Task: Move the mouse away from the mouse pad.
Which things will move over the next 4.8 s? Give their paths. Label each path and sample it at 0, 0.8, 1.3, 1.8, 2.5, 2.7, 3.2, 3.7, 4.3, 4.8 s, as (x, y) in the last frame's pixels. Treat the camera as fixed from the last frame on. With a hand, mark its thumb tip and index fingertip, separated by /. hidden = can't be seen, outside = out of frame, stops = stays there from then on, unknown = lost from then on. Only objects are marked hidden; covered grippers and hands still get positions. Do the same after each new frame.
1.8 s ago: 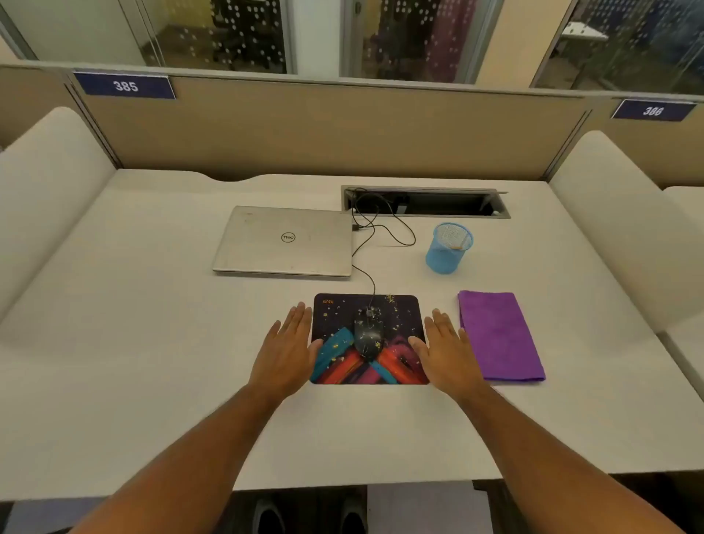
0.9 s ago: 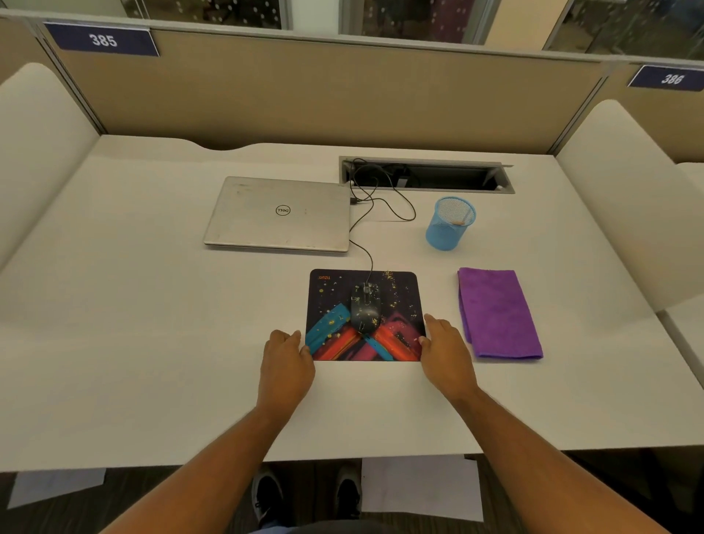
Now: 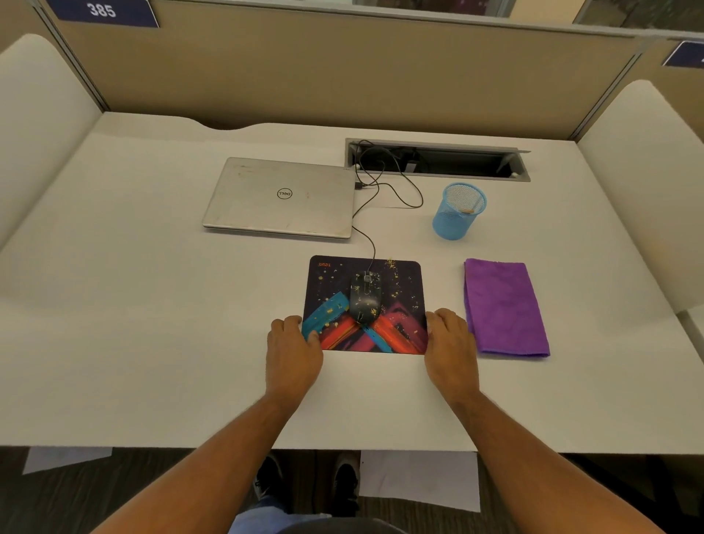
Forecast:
black wired mouse: (365, 297) (365, 297) (365, 297) (365, 297) (365, 297) (365, 297) (365, 297) (370, 316) (363, 316) (306, 289)
colorful mouse pad: (364, 305) (365, 304) (365, 305) (363, 314) (363, 328) stops
left hand: (315, 330)/(299, 316) (311, 323)/(300, 321) (307, 325)/(298, 322) (304, 334)/(298, 336) (303, 349)/(295, 351) (304, 352)/(293, 349) (322, 336)/(305, 323) (390, 320)/(341, 305) (375, 314)/(338, 300) (324, 297)/(291, 280)
right hand: (412, 340)/(429, 319) (420, 321)/(428, 322) (426, 323)/(428, 319) (430, 333)/(430, 331) (424, 347)/(430, 346) (422, 349)/(430, 347) (426, 330)/(431, 317) (423, 332)/(428, 316) stops

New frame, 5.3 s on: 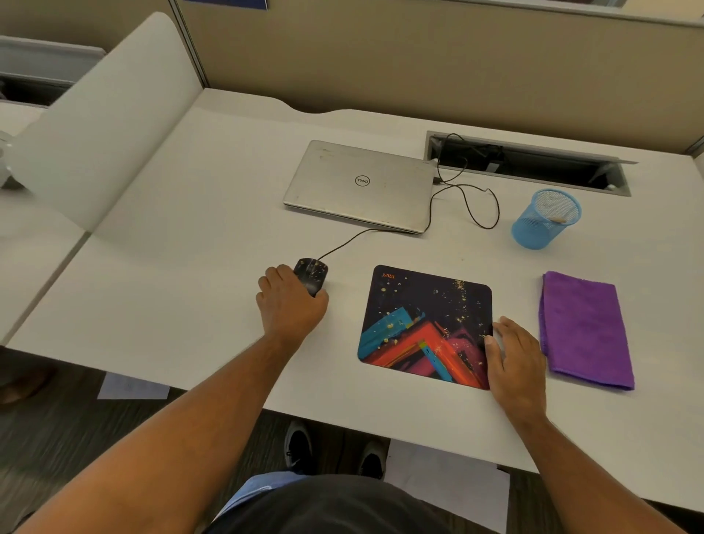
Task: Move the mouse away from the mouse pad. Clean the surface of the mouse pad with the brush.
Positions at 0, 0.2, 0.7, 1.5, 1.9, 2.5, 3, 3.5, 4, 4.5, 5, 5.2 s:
black wired mouse: (305, 281) (276, 292) (279, 288) (289, 288) (296, 282) (289, 288) stops
small wooden-handled brush: (556, 220) (556, 220) (556, 220) (556, 220) (556, 220) (556, 220) (556, 220) (556, 220) (556, 220) (548, 218) (584, 202) (600, 196)
left hand: (320, 291)/(289, 277) (293, 301)/(264, 289) (296, 295)/(265, 285) (310, 292)/(271, 285) (314, 285)/(280, 262) (365, 298)/(358, 277) (447, 265)/(441, 244) (519, 230)/(510, 201) (535, 221)/(534, 185) (540, 218)/(534, 187) (522, 222)/(522, 191) (493, 234)/(493, 204)
right hand: (487, 342)/(501, 326) (476, 342)/(491, 325) (479, 342)/(493, 326) (478, 341)/(493, 326) (477, 338)/(492, 324) (482, 330)/(488, 323) (520, 277)/(521, 276) (546, 232)/(566, 210) (551, 221)/(556, 204) (550, 220)/(554, 208) (611, 202)/(605, 196) (627, 208)/(622, 200)

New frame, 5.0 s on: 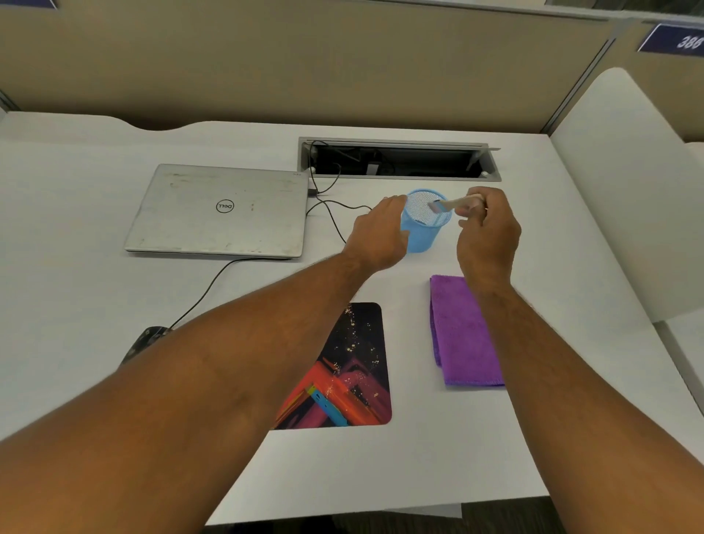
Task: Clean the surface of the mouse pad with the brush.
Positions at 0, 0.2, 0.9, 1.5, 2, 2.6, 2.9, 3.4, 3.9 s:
small wooden-handled brush: (454, 204) (465, 199) (361, 324) (321, 325) (327, 305) (343, 299) (365, 311) (359, 326) (353, 328)
left hand: (403, 231)/(398, 197) (373, 250)/(370, 215) (316, 372)/(297, 311) (316, 385)/(304, 305) (318, 383)/(308, 305) (318, 384)/(308, 304) (317, 384)/(310, 303) (318, 388)/(325, 308) (318, 386)/(324, 306)
right hand: (478, 202)/(473, 195) (490, 209)/(485, 200) (381, 318)/(382, 319) (327, 322)/(327, 318) (334, 306)/(332, 300) (350, 296)/(350, 292) (369, 298)/(373, 295) (366, 312)/(368, 312) (358, 317)/(357, 314)

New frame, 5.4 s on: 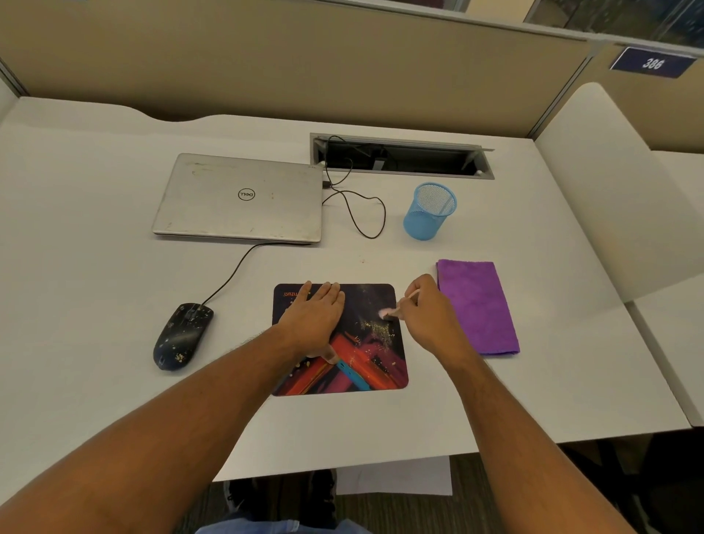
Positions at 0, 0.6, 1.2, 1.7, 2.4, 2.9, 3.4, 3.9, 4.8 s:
small wooden-handled brush: (398, 305) (400, 315) (393, 284) (384, 276) (384, 286) (384, 293) (384, 271) (380, 282) (381, 296)
right hand: (403, 298)/(407, 294) (403, 300)/(407, 301) (396, 278)/(398, 277) (397, 262)/(392, 263) (393, 275)/(391, 278) (382, 275)/(384, 287) (382, 261)/(380, 273) (379, 274)/(376, 283) (386, 279)/(381, 290)

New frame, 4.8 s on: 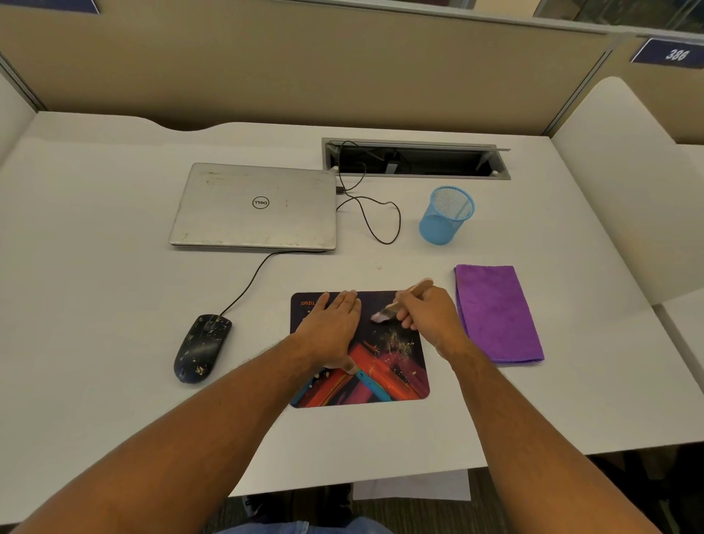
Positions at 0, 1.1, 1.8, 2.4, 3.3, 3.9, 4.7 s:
small wooden-handled brush: (399, 304) (401, 288) (414, 306) (424, 310) (427, 337) (416, 310) (409, 311)
right hand: (405, 287)/(400, 298) (404, 282)/(399, 290) (421, 289)/(417, 300) (428, 300)/(427, 310) (428, 320)/(431, 336) (418, 300)/(415, 311) (409, 303)/(406, 311)

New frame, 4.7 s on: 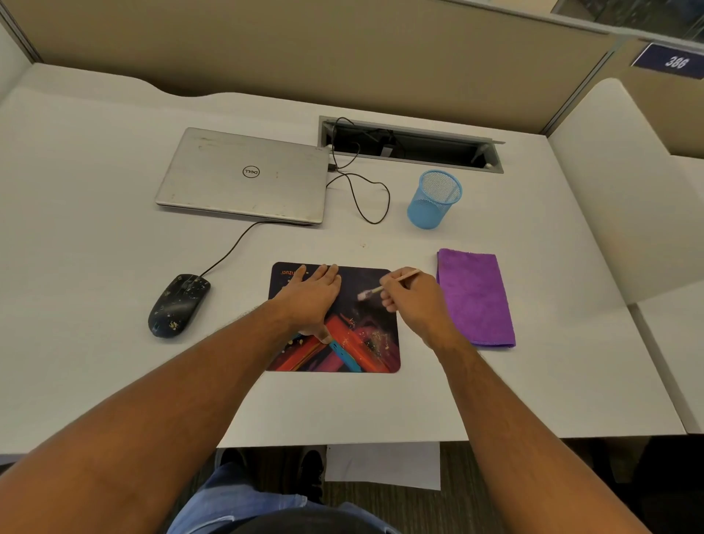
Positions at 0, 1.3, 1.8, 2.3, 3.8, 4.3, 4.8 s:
small wooden-handled brush: (386, 285) (369, 307) (360, 312) (358, 321) (395, 316) (404, 322) (404, 330)
right hand: (387, 277)/(384, 286) (360, 298)/(363, 306) (353, 307)/(354, 309) (353, 316)/(353, 323) (390, 305)/(390, 323) (402, 307)/(406, 329) (400, 315)/(406, 334)

